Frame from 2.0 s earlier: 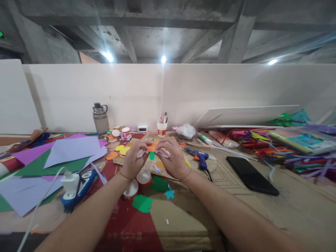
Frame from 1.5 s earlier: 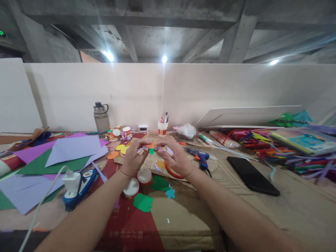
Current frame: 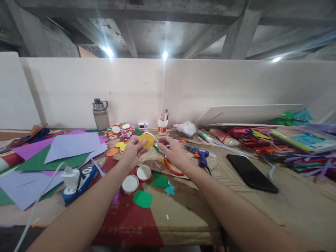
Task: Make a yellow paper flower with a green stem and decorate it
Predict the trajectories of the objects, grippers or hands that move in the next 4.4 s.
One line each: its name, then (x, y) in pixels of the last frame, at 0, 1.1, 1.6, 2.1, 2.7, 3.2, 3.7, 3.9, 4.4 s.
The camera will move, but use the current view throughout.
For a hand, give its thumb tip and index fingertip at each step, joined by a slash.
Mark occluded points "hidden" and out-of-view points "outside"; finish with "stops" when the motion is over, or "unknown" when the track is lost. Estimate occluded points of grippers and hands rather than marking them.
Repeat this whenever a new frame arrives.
yellow and orange paper flower with green stem: (146, 141) (145, 142) (144, 140) (146, 139) (153, 141) stops
blue hot glue gun: (200, 154) (200, 154) (196, 151) (197, 136) (184, 131) (185, 133) stops
left hand: (147, 140)/(144, 139) (146, 140)/(144, 139) (146, 141)/(141, 139) (147, 142)/(142, 139) (148, 145)/(149, 143) stops
right hand: (157, 144)/(156, 143) (168, 145)/(168, 147) (193, 152)/(195, 150) (193, 145)/(198, 139) (181, 146)/(179, 139) (181, 145)/(181, 141) stops

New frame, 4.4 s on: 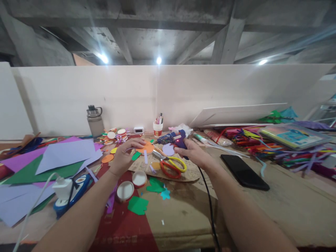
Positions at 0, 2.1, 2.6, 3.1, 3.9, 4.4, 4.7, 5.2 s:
yellow and orange paper flower with green stem: (146, 148) (136, 140) (139, 143) (142, 145) stops
blue hot glue gun: (175, 138) (193, 151) (195, 154) stops
left hand: (143, 153)/(143, 149) (137, 143)/(133, 137) (140, 146)/(137, 141) (142, 148)/(138, 144) stops
right hand: (174, 148)/(173, 145) (196, 146)/(202, 146) unknown

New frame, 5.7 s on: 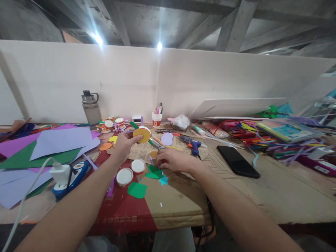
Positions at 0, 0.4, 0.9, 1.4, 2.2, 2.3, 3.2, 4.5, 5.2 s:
yellow and orange paper flower with green stem: (142, 135) (142, 135) (142, 135) (142, 136) (147, 138) (147, 137) (154, 144) (152, 141) (148, 137)
small lilac paper strip: hidden hidden hidden (161, 145) (163, 140) (162, 141) (160, 138) (153, 144) (163, 136)
left hand: (143, 137)/(139, 132) (143, 136)/(139, 132) (144, 136)/(139, 133) (144, 137)/(139, 133) (147, 140)/(143, 136) (148, 142)/(145, 137) (152, 148)/(151, 144) (150, 143)/(149, 140) (148, 138)/(146, 135)
right hand: (162, 167)/(157, 167) (162, 167)/(157, 167) (162, 164)/(157, 167) (161, 146)/(163, 145) (161, 142)/(165, 140) (161, 142)/(165, 140) (164, 138)/(165, 138) (163, 143)/(159, 141) (160, 142)/(159, 132)

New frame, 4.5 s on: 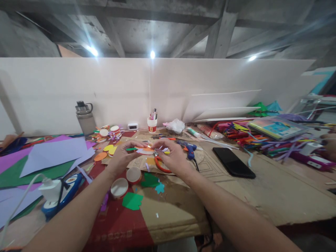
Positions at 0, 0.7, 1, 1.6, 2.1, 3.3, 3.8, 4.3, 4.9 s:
yellow and orange paper flower with green stem: (145, 149) (141, 145) (141, 146) (141, 146) (139, 145) stops
small lilac paper strip: (146, 152) (155, 144) (155, 144) (155, 144) (153, 144) (154, 148) (152, 145) stops
left hand: (144, 152)/(143, 148) (142, 147)/(140, 143) (142, 147)/(140, 144) (141, 147)/(140, 144) (140, 145)/(139, 142) stops
right hand: (156, 150)/(153, 149) (154, 150)/(152, 139) (155, 147)/(153, 138) (155, 148)/(155, 135) (156, 147)/(154, 143) (160, 138)/(153, 149) (157, 139)/(150, 146) stops

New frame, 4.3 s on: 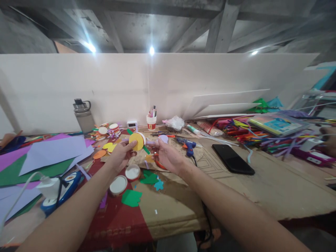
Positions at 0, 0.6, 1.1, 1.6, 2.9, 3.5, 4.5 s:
yellow and orange paper flower with green stem: (136, 141) (137, 141) (137, 142) (137, 142) (138, 150) (138, 148) (132, 138)
small lilac paper strip: (151, 142) (151, 142) (150, 142) (150, 142) (153, 152) (154, 149) hidden
left hand: (138, 141)/(138, 139) (138, 141)/(138, 139) (138, 142)/(137, 140) (137, 141)/(137, 138) (136, 152)/(130, 145) (134, 152)/(132, 146) (134, 138)/(133, 135)
right hand: (156, 136)/(148, 143) (155, 137)/(148, 144) (154, 138)/(148, 144) (156, 136)/(148, 143) (155, 140)/(156, 143) (160, 139)/(162, 139) (159, 136)/(162, 148)

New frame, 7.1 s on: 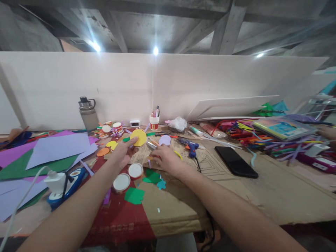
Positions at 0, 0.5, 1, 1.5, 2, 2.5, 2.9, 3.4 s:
yellow and orange paper flower with green stem: (138, 137) (139, 138) (141, 139) (141, 144) stops
blue hot glue gun: (191, 146) (187, 141) (184, 134) (179, 126) (176, 132) stops
left hand: (139, 139)/(136, 134) (138, 139)/(136, 134) (140, 144)/(138, 139) (138, 148)/(139, 144) stops

